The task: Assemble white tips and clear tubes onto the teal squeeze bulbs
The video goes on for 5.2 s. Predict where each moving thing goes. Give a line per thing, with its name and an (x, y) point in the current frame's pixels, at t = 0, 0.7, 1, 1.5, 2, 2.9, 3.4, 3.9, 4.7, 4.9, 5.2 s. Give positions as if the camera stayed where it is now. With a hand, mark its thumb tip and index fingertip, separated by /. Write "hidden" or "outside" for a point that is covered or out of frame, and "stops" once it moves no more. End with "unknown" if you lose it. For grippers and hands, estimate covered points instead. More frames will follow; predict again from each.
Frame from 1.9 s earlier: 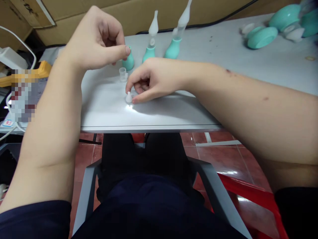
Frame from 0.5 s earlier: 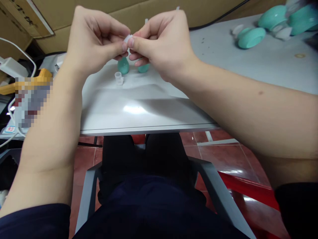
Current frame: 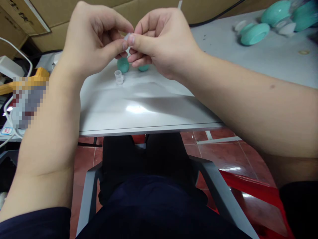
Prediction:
white cone tip: (128, 39) (128, 31) (128, 31) (130, 27) (131, 27) (119, 92) stops
teal squeeze bulb: (144, 67) (144, 67) (144, 67) (144, 67) (144, 67) (144, 67) (144, 67) (144, 67) (131, 38) (131, 36) (133, 33)
white cone tip: (146, 27) (146, 27) (146, 27) (146, 27) (146, 27) (146, 27) (146, 27) (151, 15) outside outside (171, 1)
clear plastic tube: (145, 43) (145, 43) (145, 43) (145, 43) (145, 43) (145, 43) hidden hidden (143, 20) (144, 20) (149, 15)
left hand: (130, 51)/(133, 35) (158, 43)/(152, 32) (140, 44)/(136, 28) (134, 44)/(134, 29) (139, 42)/(134, 29) (111, 93)/(116, 90) (128, 81)/(122, 82) (135, 49)/(128, 54) (142, 38)/(142, 45) (143, 34)/(142, 47) (143, 26)/(139, 42)
right hand: (126, 34)/(134, 36) (127, 27)/(135, 34) (127, 31)/(138, 29) (130, 27)/(133, 33) (131, 26)/(137, 27) (139, 86)/(129, 92) (138, 79)/(125, 84) unknown

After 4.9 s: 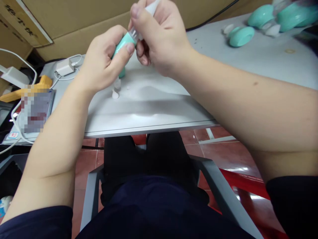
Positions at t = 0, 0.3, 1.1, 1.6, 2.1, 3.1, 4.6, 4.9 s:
teal squeeze bulb: (124, 46) (126, 43) (142, 56) (144, 66) stops
white cone tip: (152, 9) (158, 15) (175, 30) (162, 42) (151, 56) (162, 47) (146, 94) (146, 94)
clear plastic tube: (136, 33) (140, 27) (159, 53) (148, 61) (142, 62) hidden (144, 63) (143, 62)
left hand: (134, 44)/(135, 54) (134, 38)/(132, 51) (144, 55)/(141, 52) (129, 56)/(146, 39) (144, 76)/(149, 63) unknown
right hand: (127, 3)/(137, 24) outside/(133, 22) (152, 47)/(158, 47) (144, 53)/(152, 46) (143, 61)/(146, 58) (151, 55)/(150, 57) (145, 54)/(148, 54) (150, 47)/(146, 55)

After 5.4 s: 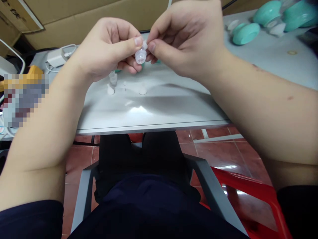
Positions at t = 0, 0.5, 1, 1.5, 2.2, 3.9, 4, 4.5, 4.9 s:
white cone tip: (143, 90) (143, 90) (143, 90) (143, 90) (143, 90) (143, 90) (143, 90) (145, 88) (147, 51)
clear plastic tube: (141, 54) (141, 58) (140, 60) (141, 60) (141, 59) (139, 76) stops
left hand: (151, 49)/(144, 52) (161, 46)/(146, 57) (153, 52)/(143, 60) (162, 51)/(142, 60) (162, 49)/(143, 56) (143, 77)/(138, 76) unknown
right hand: (151, 42)/(149, 47) (148, 46)/(153, 46) (151, 49)/(154, 50) (150, 51)/(151, 55) (140, 63)/(151, 49) (156, 76)/(151, 75) (157, 73)/(151, 72) (154, 70)/(147, 67) (145, 58)/(144, 47)

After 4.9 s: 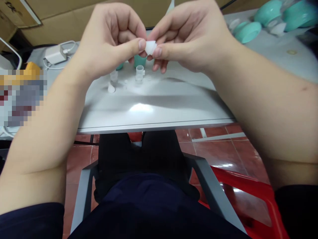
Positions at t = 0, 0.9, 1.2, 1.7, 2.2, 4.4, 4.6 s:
white cone tip: (151, 47) (151, 48) (149, 41) (150, 47) (151, 46) (139, 86) (139, 86)
teal squeeze bulb: hidden hidden hidden hidden hidden (168, 24) (156, 13)
white cone tip: (171, 6) (171, 6) (171, 6) (171, 6) (171, 6) hidden outside
left hand: (158, 50)/(148, 40) (156, 63)/(135, 56) (153, 54)/(133, 48) (154, 58)/(133, 51) (155, 62)/(134, 51) (142, 50)/(144, 41) (141, 49)/outside
right hand: (149, 54)/(146, 44) (151, 54)/(149, 46) (145, 44)/(144, 38) (145, 48)/(146, 45) (145, 44)/(146, 42) outside outside

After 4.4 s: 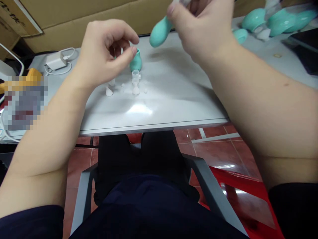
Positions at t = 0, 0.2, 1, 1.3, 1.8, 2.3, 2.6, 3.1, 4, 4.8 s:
teal squeeze bulb: (160, 33) (148, 25) (127, 40) (136, 33) (158, 59) (157, 60) (157, 60) (158, 62) stops
white cone tip: hidden (189, 1) outside outside outside (181, 6) (166, 15) (145, 10) (153, 44) (166, 76)
clear plastic tube: (178, 5) (179, 5) (184, 6) (169, 21) (174, 23) (154, 23) (147, 30) (134, 30) (144, 48) (140, 40)
left hand: (137, 57)/(139, 48) (135, 57)/outside (173, 77)/(168, 52) (151, 52)/(145, 39) (154, 66)/(159, 50) unknown
right hand: (169, 7)/(184, 8) (165, 0)/(183, 7) outside/(181, 7) (170, 3)/(178, 11) (172, 12)/(181, 10) (160, 5)/(160, 21) (153, 30)/(160, 20) unknown

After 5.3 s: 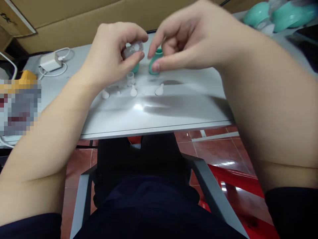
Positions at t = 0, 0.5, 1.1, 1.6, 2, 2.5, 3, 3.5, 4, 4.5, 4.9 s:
clear plastic tube: (133, 50) (138, 50) (142, 47) (144, 44) (144, 41) (143, 46) hidden hidden hidden hidden (138, 39)
right hand: (151, 75)/(149, 63) (141, 52)/(139, 42) (145, 50)/(145, 42) (152, 41)/(149, 41) (152, 41)/(148, 40) (149, 47)/(150, 44) (153, 35)/(151, 40) (148, 35)/(149, 40) (153, 31)/(147, 25) (155, 31)/(147, 38) (169, 24)/(169, 32)

